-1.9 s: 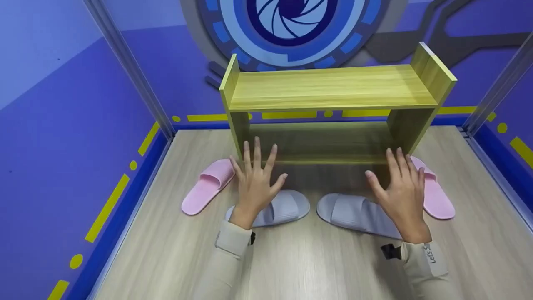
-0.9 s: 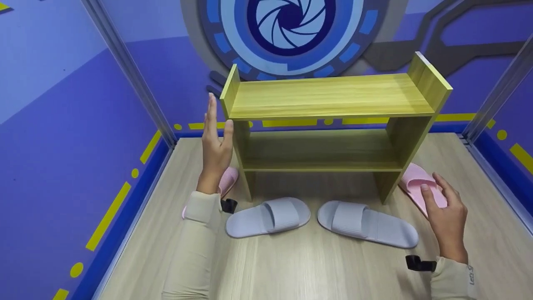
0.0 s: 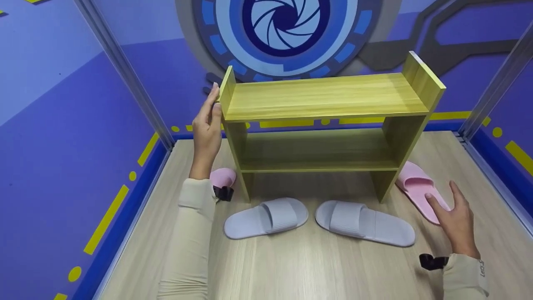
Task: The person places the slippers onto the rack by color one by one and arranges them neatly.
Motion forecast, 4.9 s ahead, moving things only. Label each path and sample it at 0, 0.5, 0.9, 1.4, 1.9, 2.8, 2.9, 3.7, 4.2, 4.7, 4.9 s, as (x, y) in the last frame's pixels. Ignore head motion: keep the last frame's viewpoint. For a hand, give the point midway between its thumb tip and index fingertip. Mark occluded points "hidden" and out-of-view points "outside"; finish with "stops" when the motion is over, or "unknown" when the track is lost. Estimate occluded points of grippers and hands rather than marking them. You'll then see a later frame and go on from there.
pink slipper: (422, 192) (422, 192) (422, 192) (422, 192) (422, 191) (420, 190) (421, 190) (431, 189) (441, 191) (451, 192) (453, 193)
right hand: (443, 191) (442, 195) (439, 196) (435, 200) (432, 204) (431, 206) (433, 207) (449, 207) (465, 207) (480, 206) (482, 206)

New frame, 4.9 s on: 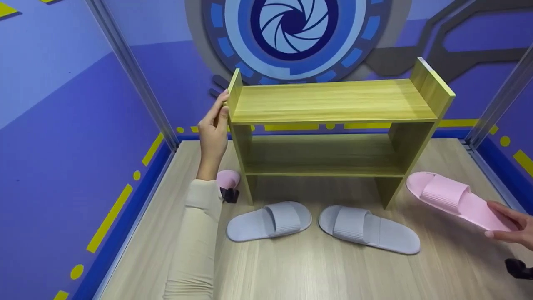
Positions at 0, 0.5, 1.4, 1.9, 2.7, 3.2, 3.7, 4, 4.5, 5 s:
pink slipper: (461, 202) (462, 209) (450, 207) (437, 198) (417, 184) (407, 176) (395, 170) (391, 167) (387, 156) (386, 143)
right hand: (489, 215) (490, 221) (479, 216) (466, 207) (448, 195) (439, 188) (428, 184) (425, 183) (425, 176) (423, 168)

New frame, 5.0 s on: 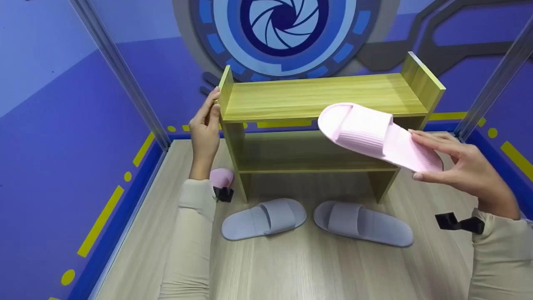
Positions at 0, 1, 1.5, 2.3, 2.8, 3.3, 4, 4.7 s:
pink slipper: (378, 137) (363, 107) (352, 99) (347, 90) (346, 90) (346, 90) (347, 93) (350, 92)
right hand: (415, 161) (389, 133) (373, 122) (358, 116) (356, 108) (354, 110) (355, 119) (352, 110)

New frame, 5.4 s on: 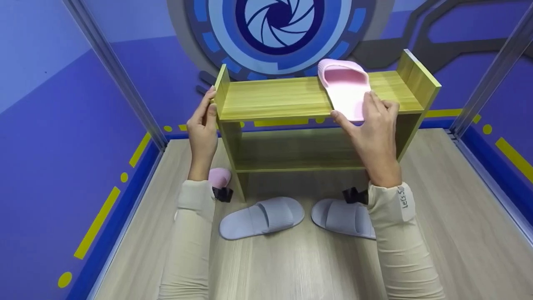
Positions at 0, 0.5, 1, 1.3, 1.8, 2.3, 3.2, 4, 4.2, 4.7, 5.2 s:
pink slipper: (219, 178) (219, 178) (219, 178) (219, 178) (219, 178) (219, 178) (219, 178) (211, 191) stops
left hand: (219, 100) (220, 102) (220, 115) (224, 132) (217, 162) (206, 184) (200, 203) unknown
right hand: (350, 107) (355, 108) (365, 105) (379, 102) (411, 95) (429, 92) (434, 92) stops

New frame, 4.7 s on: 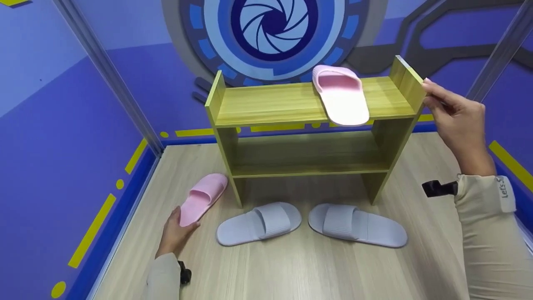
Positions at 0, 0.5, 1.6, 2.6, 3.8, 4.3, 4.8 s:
pink slipper: (202, 199) (203, 199) (195, 207) (199, 218) (226, 206) (237, 197) (244, 185)
left hand: (192, 218) (192, 218) (181, 223) (181, 227) (202, 215) (211, 206) (216, 197)

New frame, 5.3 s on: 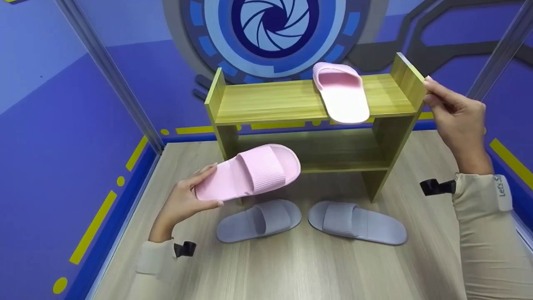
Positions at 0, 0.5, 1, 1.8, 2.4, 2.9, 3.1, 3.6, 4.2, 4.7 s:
pink slipper: (248, 174) (255, 161) (263, 149) (273, 124) (270, 113) (269, 116) (267, 116) (266, 115) (271, 110) (272, 109)
left hand: (223, 187) (227, 179) (234, 167) (246, 146) (247, 133) (250, 133) (245, 135) (241, 137) (256, 135) (253, 134)

